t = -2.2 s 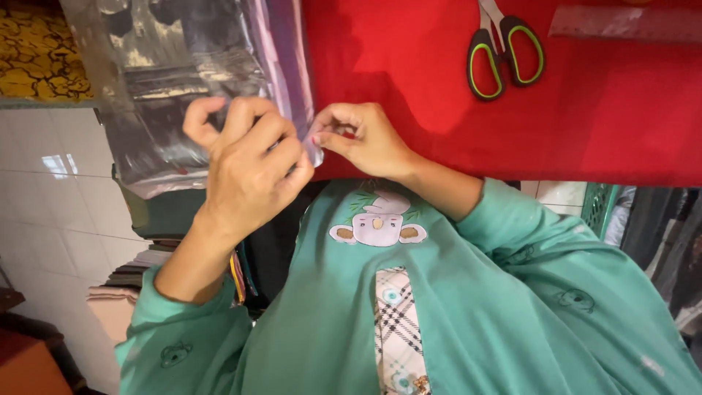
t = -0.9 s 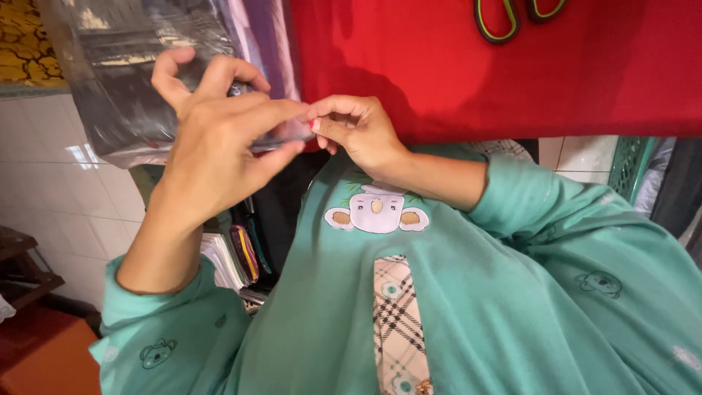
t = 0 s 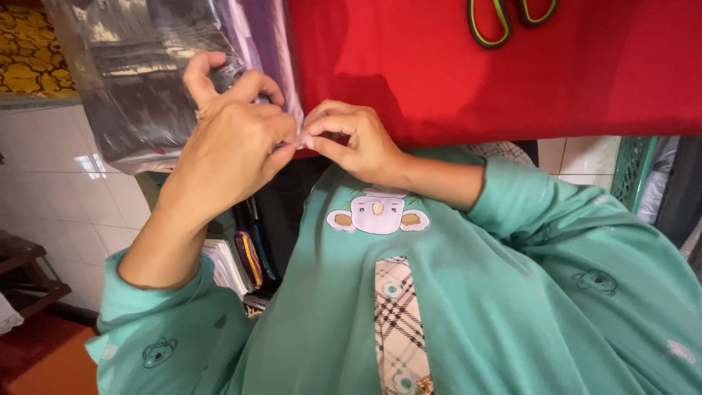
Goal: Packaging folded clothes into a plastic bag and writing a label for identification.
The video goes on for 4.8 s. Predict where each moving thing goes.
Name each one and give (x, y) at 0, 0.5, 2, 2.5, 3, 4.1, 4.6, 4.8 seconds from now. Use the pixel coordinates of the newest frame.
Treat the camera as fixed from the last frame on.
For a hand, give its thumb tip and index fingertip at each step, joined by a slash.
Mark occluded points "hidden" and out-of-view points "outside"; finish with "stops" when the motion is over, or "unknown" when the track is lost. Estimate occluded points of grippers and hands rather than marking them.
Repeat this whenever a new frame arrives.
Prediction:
clear plastic bag of folded dark clothes: (173, 55) (177, 52) (163, 75) (144, 52) (152, 57) (152, 55) (162, 95) (167, 93)
left hand: (293, 148)/(283, 141) (300, 135)/(286, 130) (257, 157)/(280, 135) (280, 162)/(283, 145) (280, 167)/(284, 149) (279, 166)/(282, 150) (275, 158)/(276, 144) (279, 157)/(282, 145)
right hand: (310, 140)/(304, 136) (310, 132)/(309, 129) (348, 128)/(346, 120) outside unknown

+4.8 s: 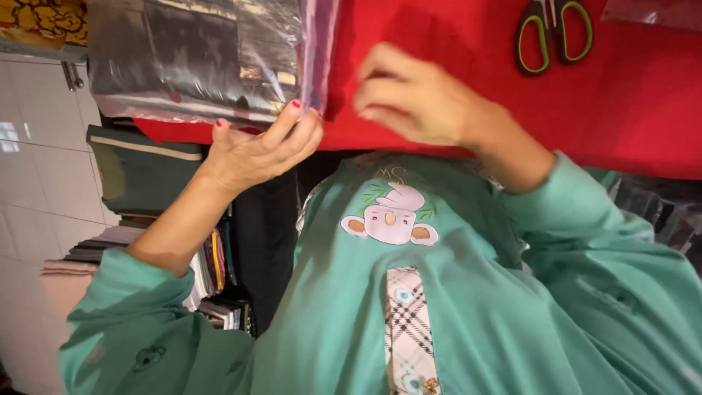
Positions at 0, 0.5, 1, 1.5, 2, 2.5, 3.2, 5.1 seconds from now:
clear plastic bag of folded dark clothes: (208, 44) (209, 44) (206, 39) (207, 36) (208, 28) (212, 28) (216, 30) outside
left hand: (306, 133)/(312, 121) (306, 140)/(312, 122) (301, 141)/(306, 128) (297, 136)/(303, 130) (295, 132)/(302, 130) (292, 132)/(303, 127) outside outside
right hand: (371, 115)/(370, 105) (328, 119)/(326, 105) (323, 118)/(327, 100) (319, 111)/(332, 76) (334, 66)/(362, 52) (325, 77)/(364, 55) outside outside

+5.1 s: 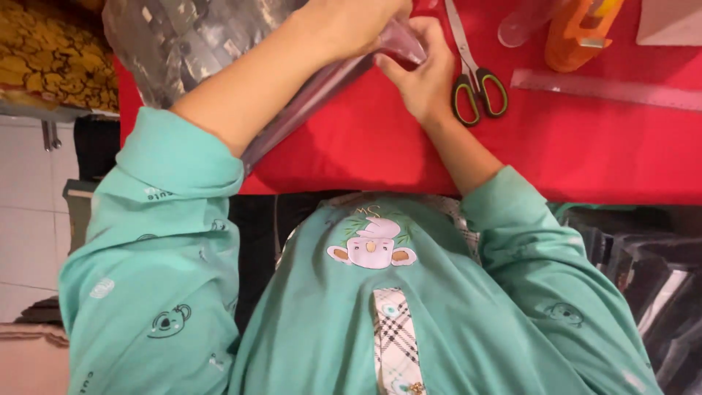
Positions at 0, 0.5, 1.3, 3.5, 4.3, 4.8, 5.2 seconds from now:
clear plastic bag of folded dark clothes: (225, 49) (229, 35) (235, 28) (252, 25) (252, 25) (261, 27) (261, 29)
left hand: (381, 35)/(397, 14) (397, 30)/(395, 20) (381, 25)/(398, 27) (401, 35)/(398, 3) (393, 23)/(393, 13) (383, 31)/(388, 32) unknown
right hand: (375, 58)/(403, 27) (395, 40)/(410, 40) (413, 42)/(421, 33) (402, 30)/(412, 38) (401, 35)/(410, 41) (396, 48)/(406, 39) (407, 42)/(423, 34)

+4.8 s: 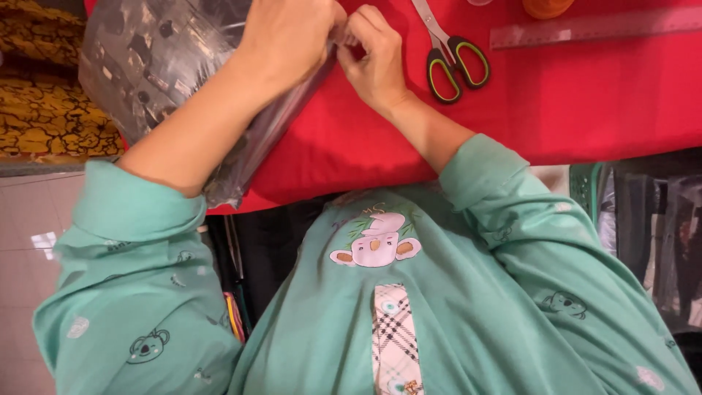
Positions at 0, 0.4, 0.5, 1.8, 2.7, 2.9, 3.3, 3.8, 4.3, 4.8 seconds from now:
clear plastic bag of folded dark clothes: (203, 68) (206, 68) (207, 68) (202, 70) (209, 65) (206, 70) (196, 72) (183, 77) stops
right hand: (344, 47)/(348, 37) (355, 37)/(367, 26) (353, 37)/(366, 20) (342, 45)/(349, 38) (373, 65)/(366, 51) (451, 58)/(449, 50) unknown

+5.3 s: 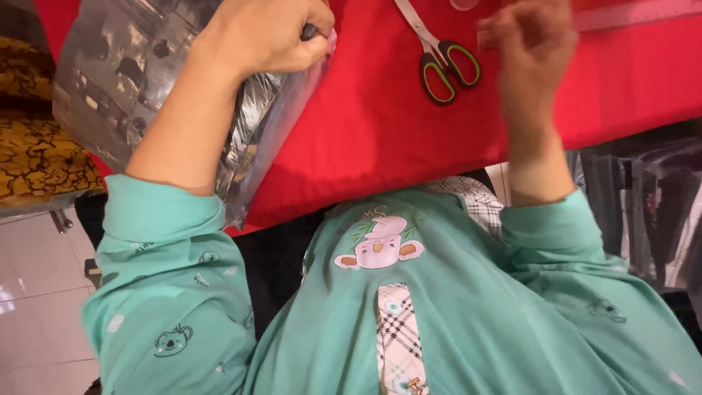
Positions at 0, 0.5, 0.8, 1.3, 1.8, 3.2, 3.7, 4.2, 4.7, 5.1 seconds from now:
clear plastic bag of folded dark clothes: (189, 79) (194, 75) (200, 75) (200, 76) (197, 72) (201, 114) (262, 102) (263, 110) (230, 122) (221, 127)
left hand: (322, 44)/(324, 35) (312, 43)/(320, 36) (317, 47)/(324, 42) (320, 54)/(325, 49) (313, 53)/(318, 48) unknown
right hand: (499, 15)/(500, 20) (340, 47)/(334, 50) (338, 49)/(334, 55) (332, 52)/(337, 64) (321, 60)/(322, 82) (300, 159)/(300, 93) (299, 14)/(305, 15) unknown

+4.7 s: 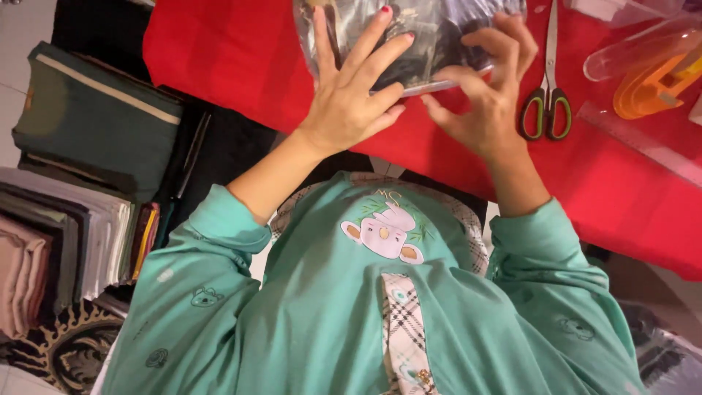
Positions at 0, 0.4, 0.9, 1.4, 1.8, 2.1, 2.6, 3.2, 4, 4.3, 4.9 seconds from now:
clear plastic bag of folded dark clothes: (411, 27) (406, 26) (406, 22) (405, 16) (402, 13) (402, 13) (402, 13) (402, 13) outside outside outside
left hand: (393, 111)/(385, 98) (405, 105)/(394, 99) (417, 100)/(406, 89) (415, 98)/(406, 80) (415, 68)/(405, 56) (445, 232)/(449, 218) (451, 316)/(496, 258) (427, 256)/(446, 207) outside outside outside
right hand: (435, 100)/(443, 80) (431, 100)/(435, 91) (426, 97)/(438, 84) (425, 80)/(452, 22) (444, 60)/(459, 9) (453, 94)/(440, 78) (416, 115)/(407, 87) (424, 90)/(459, 28) outside outside outside

